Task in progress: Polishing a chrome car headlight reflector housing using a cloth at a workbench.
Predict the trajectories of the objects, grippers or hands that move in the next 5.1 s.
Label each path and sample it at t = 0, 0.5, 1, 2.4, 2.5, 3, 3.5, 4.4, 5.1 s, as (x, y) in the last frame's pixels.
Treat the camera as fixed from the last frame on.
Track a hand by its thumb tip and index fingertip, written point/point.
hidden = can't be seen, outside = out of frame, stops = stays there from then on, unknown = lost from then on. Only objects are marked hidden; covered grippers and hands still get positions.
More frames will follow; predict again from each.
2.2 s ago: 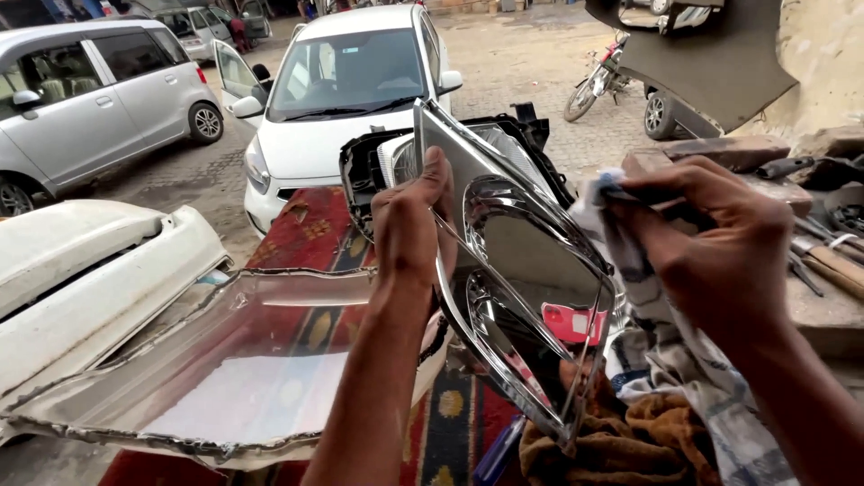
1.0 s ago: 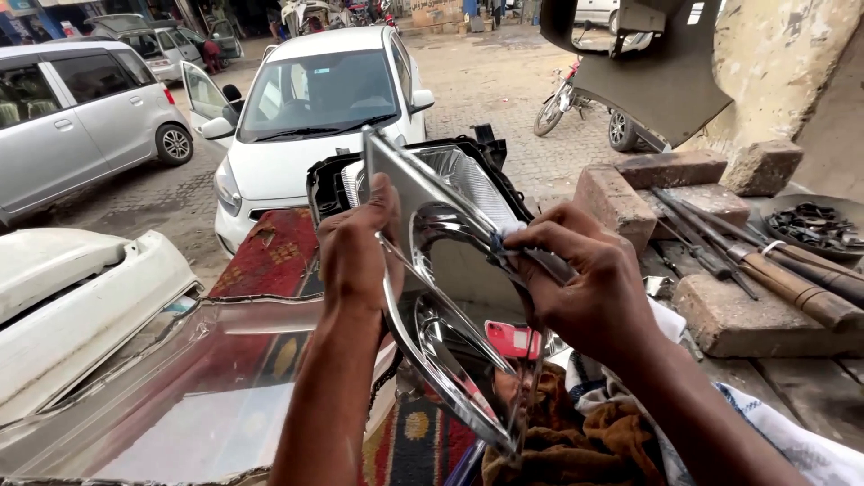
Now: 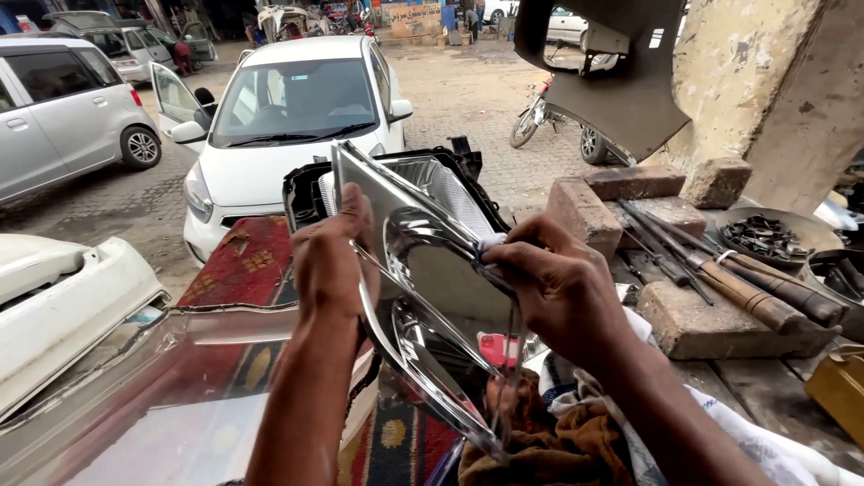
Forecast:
chrome headlight reflector housing: (429, 290) (432, 289) (427, 283) (449, 289) (445, 289) (439, 296) (448, 297) (458, 294) (461, 294)
white cloth with blue checks: (594, 385) (604, 387) (612, 382) (628, 392) (610, 394) (601, 396) (603, 393) (619, 396) (618, 339)
left hand: (358, 189)/(385, 219) (345, 177)/(376, 219) (342, 179)/(365, 226) (382, 190)/(390, 251) (384, 189)/(390, 252) (387, 182)/(389, 256) (382, 184)/(389, 255) (385, 186)/(393, 255) (392, 187)/(405, 238)
right hand: (494, 274)/(484, 258) (508, 267)/(499, 260) (525, 281)/(517, 276) (505, 287)/(491, 277) (503, 286)/(490, 276) (504, 282)/(491, 273) (521, 285)/(506, 279) (528, 279)/(511, 274) (600, 244)/(596, 225)

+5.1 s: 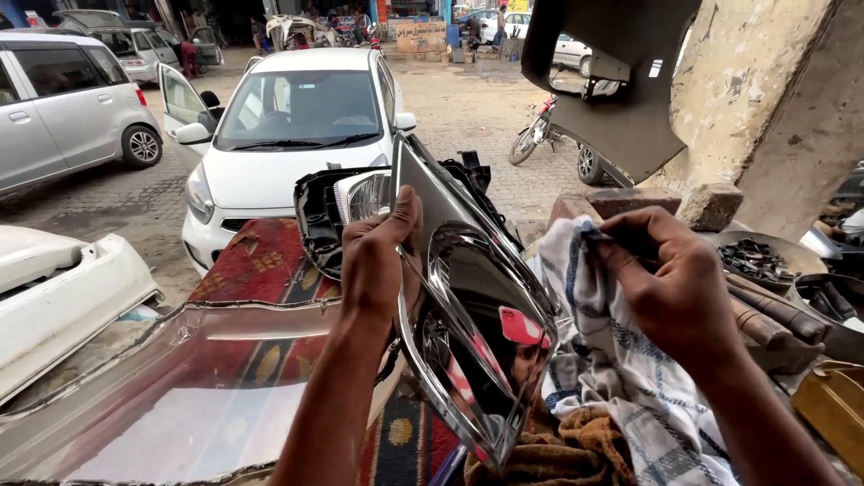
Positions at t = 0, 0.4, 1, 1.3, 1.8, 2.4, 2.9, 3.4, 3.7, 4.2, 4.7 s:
chrome headlight reflector housing: (470, 297) (474, 308) (484, 331) (475, 335) (477, 343) (456, 310) (455, 315) (448, 304) (454, 314) (467, 308) (474, 316)
white cloth with blue checks: (614, 344) (576, 335) (604, 389) (608, 398) (603, 397) (583, 340) (566, 356) (586, 376) (583, 336) (581, 371) (582, 364)
left hand: (409, 195)/(420, 242) (434, 199)/(416, 260) (450, 217)/(463, 253) (436, 210)/(442, 256) (456, 214)/(448, 268) (407, 201)/(412, 254) (426, 209)/(412, 267) (411, 204)/(394, 263) (428, 215)/(413, 271) (435, 216)/(431, 267) (473, 238)/(429, 288)
right hand: (600, 256)/(596, 238) (540, 235)/(543, 214) (500, 233)/(483, 205) (492, 233)/(475, 213) (475, 223)/(457, 182) (596, 286)/(576, 270) (511, 259)/(500, 237) (529, 322)/(514, 331) (549, 255)/(537, 235) (512, 282)/(488, 240) (512, 246)/(504, 214)

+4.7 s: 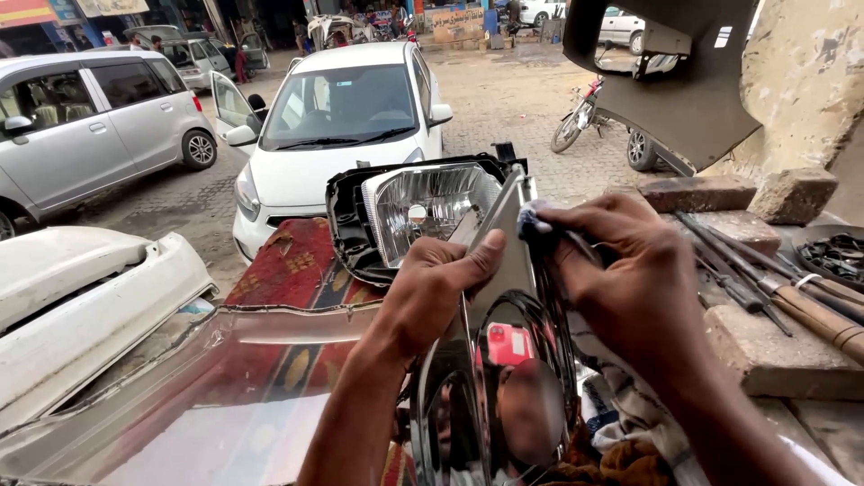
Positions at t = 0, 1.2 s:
chrome headlight reflector housing: (499, 331) (516, 345)
white cloth with blue checks: (628, 392) (645, 409)
left hand: (499, 243)/(449, 299) (519, 245)/(474, 308)
right hand: (544, 251)/(536, 214) (550, 214)/(545, 204)

